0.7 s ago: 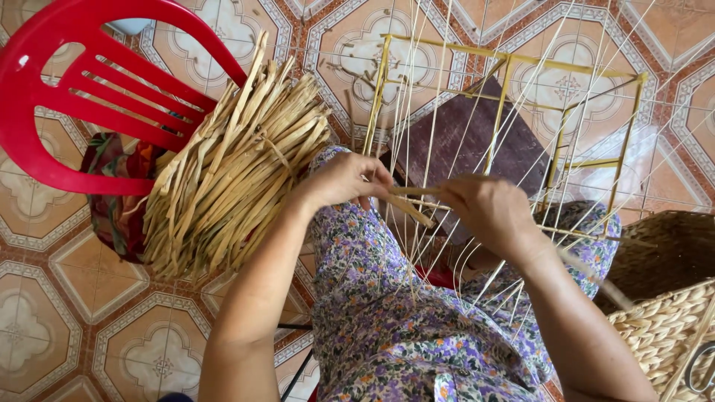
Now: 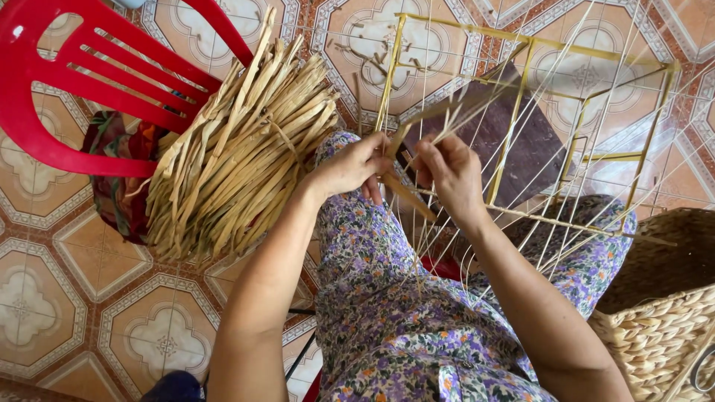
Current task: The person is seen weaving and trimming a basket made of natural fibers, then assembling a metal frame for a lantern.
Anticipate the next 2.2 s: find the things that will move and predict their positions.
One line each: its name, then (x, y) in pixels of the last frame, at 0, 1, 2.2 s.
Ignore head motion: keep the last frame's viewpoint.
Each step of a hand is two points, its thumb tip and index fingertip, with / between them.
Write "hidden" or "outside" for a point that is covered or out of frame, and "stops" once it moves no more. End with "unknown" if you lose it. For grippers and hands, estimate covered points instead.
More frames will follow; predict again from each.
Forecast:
dried fiber weaving strand: (411, 125) (469, 193) (428, 158)
left hand: (391, 161)/(391, 159) (403, 157)/(399, 145) (413, 171)/(418, 172)
right hand: (423, 149)/(419, 154) (443, 200)/(453, 191) (435, 176)/(440, 170)

